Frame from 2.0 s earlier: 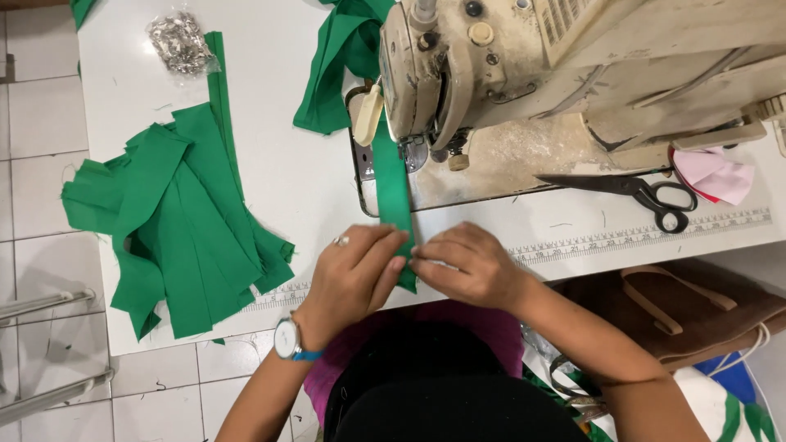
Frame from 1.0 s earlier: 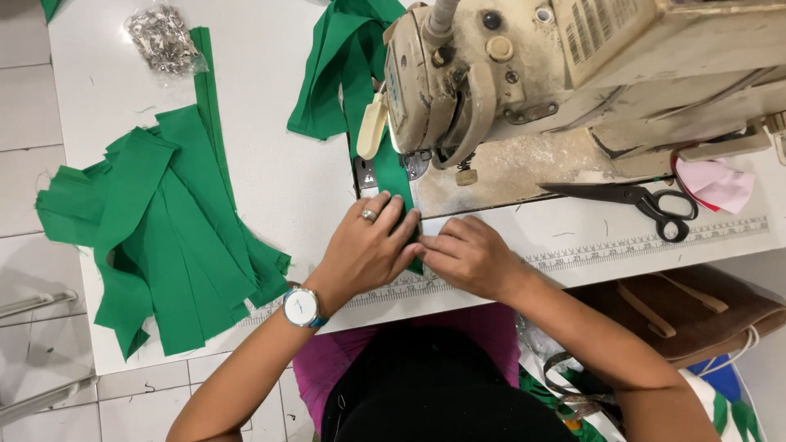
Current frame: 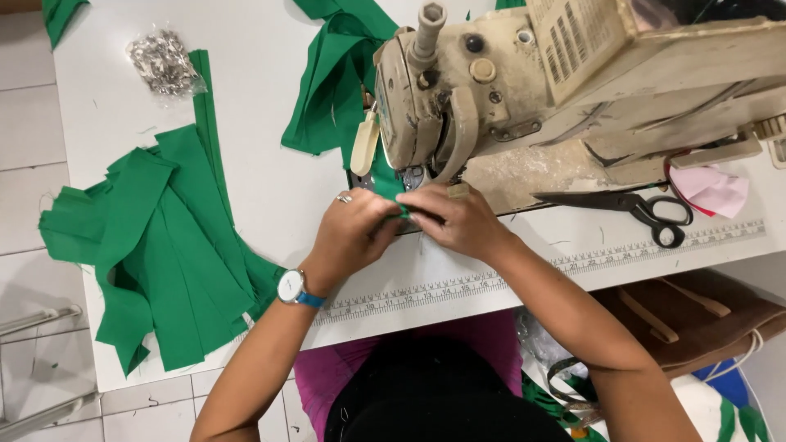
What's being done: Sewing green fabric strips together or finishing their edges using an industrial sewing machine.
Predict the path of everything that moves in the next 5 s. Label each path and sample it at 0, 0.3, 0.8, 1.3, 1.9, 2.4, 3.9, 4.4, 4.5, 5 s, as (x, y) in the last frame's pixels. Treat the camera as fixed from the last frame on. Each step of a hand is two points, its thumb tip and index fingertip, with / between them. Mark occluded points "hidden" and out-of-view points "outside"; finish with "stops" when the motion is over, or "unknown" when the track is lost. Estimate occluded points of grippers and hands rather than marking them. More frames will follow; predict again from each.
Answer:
black scissors: (626, 203) (626, 203) (626, 203) (623, 204) (507, 220) (472, 225) (480, 238) (605, 192) stops
green fabric strip: (383, 169) (383, 174) (376, 174) (387, 185) (387, 192) (385, 194) (387, 193) (387, 184) (386, 184) (380, 177)
left hand: (403, 218)/(407, 210) (393, 210)/(397, 204) (384, 215)/(390, 216) (400, 240)/(401, 220) (396, 264)/(399, 265) (406, 276)/(408, 277) (395, 262)/(394, 261) (404, 235)/(405, 236) (406, 231)/(409, 229) (396, 216)/(398, 212)
right hand: (411, 211)/(398, 205) (412, 206)/(404, 203) (423, 269)/(422, 258) (599, 211)/(591, 186) (451, 232)/(462, 222) (417, 242)/(427, 237) (422, 251)/(436, 243) (557, 184)/(545, 166) (538, 194)/(534, 169) (401, 212)/(392, 207)

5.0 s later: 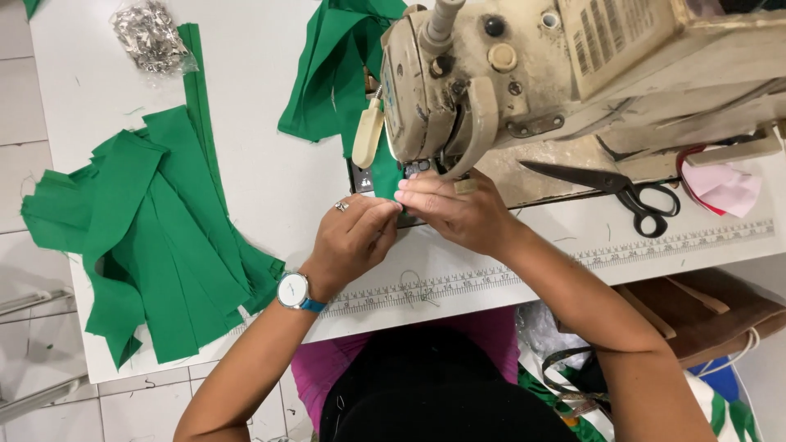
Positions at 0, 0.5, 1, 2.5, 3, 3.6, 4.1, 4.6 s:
green fabric strip: (384, 168) (387, 168) (389, 175) (366, 134) (375, 154) stops
green fabric strip: (106, 225) (106, 225) (106, 225) (106, 225) (92, 203) (110, 209) (473, 343) (517, 394)
left hand: (400, 211)/(403, 207) (399, 212)/(400, 206) (411, 233)/(409, 232) (390, 203)/(388, 173) (88, 214)/(97, 207) (90, 208)/(82, 195) (497, 409)/(485, 363) (496, 395)/(493, 387)
right hand: (406, 206)/(396, 202) (408, 211)/(401, 207) (412, 224)/(418, 227) (433, 374)/(410, 366) (476, 284)/(463, 281) (481, 290)/(468, 284) (489, 348)/(472, 312) (546, 374)/(523, 354)

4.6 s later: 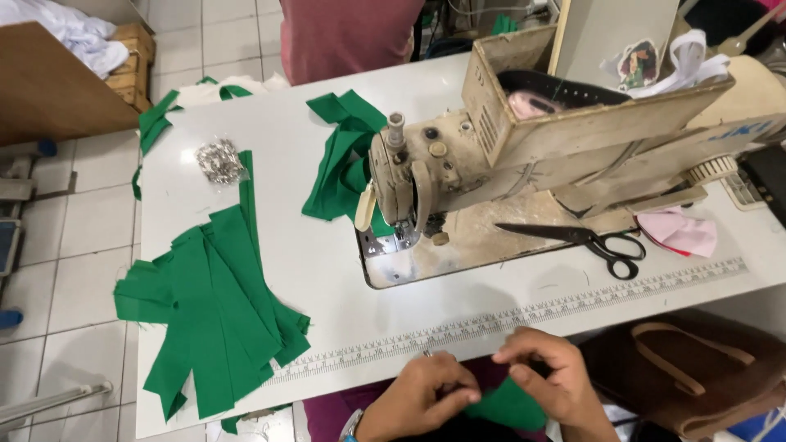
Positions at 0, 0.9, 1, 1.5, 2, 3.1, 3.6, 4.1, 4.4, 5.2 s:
green fabric strip: (504, 403) (441, 375) (439, 373) (441, 355) (435, 362) (398, 311) (391, 307) (393, 297) (393, 297) (398, 300)
left hand: (479, 396)/(479, 394) (444, 361)/(442, 351) (430, 353)/(433, 346) (411, 355)/(418, 334) (415, 355)/(417, 347) (380, 260)/(384, 272) (397, 255)/(400, 246) (400, 247)/(399, 236) stops
right hand: (515, 368)/(499, 359) (454, 369)/(441, 348) (455, 367)/(449, 367) (465, 347)/(449, 336) (454, 355)/(444, 339) (399, 319)/(397, 311) (418, 243)/(419, 240) (415, 232)/(429, 246) (415, 233)/(420, 240) (424, 234)/(405, 230)

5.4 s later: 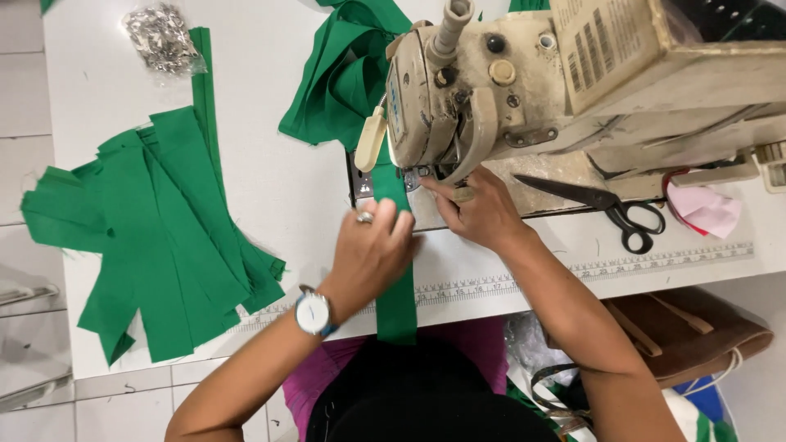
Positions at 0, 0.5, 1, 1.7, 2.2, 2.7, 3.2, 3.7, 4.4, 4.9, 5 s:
green fabric strip: (395, 255) (401, 243) (404, 238) (397, 216) (395, 230) (394, 233) (393, 225) (391, 204) (387, 187) (386, 172) (385, 168)
left hand: (415, 231)/(403, 223) (419, 267)/(408, 269) (423, 251)/(414, 215) (431, 292)/(424, 280) (403, 291)/(420, 294) (395, 284)/(393, 295) (394, 290)/(399, 281) (421, 296)/(421, 268) (411, 260)/(413, 234) (397, 229)/(403, 205) (398, 224)/(401, 200)
right hand: (442, 188)/(419, 179) (428, 221)/(405, 233) (413, 241)/(425, 238) (414, 210)/(407, 202) (416, 255)/(404, 252) (408, 289)/(396, 290) (403, 290)/(399, 293) (415, 303)/(421, 310) (419, 268)/(417, 259) (414, 232)/(412, 221) (413, 228)/(408, 213)

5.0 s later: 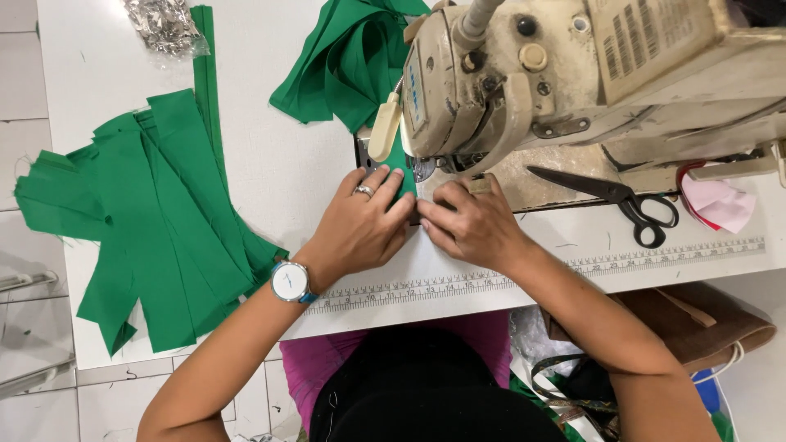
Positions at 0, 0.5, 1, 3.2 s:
green fabric strip: (397, 160) (364, 119) (361, 129) hidden
left hand: (409, 218)/(412, 193) (399, 184)/(400, 161) (405, 180)/(399, 149) (411, 172)/(376, 177)
right hand: (424, 222)/(419, 206) (426, 203)/(406, 175) (441, 210)/(426, 180) outside

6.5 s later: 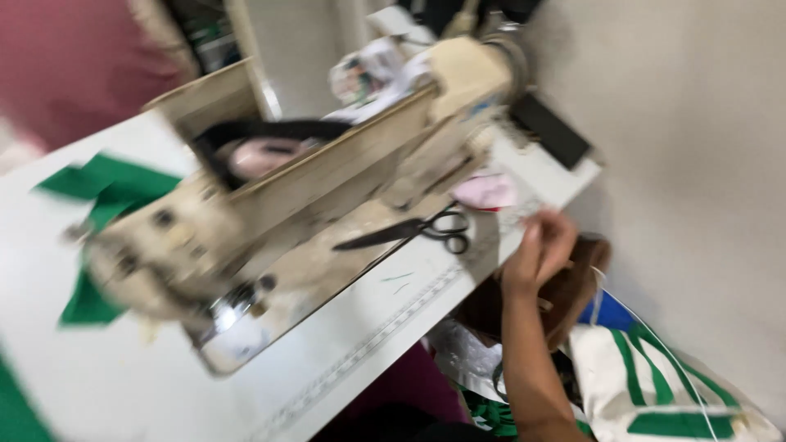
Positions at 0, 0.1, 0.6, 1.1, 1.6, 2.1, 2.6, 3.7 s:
left hand: (136, 404)/(135, 393) (140, 412)/(138, 399) outside outside outside outside outside outside
right hand: (540, 228)/(547, 214) (453, 283)/(451, 270) outside outside outside outside/(222, 420) outside outside/(278, 429)

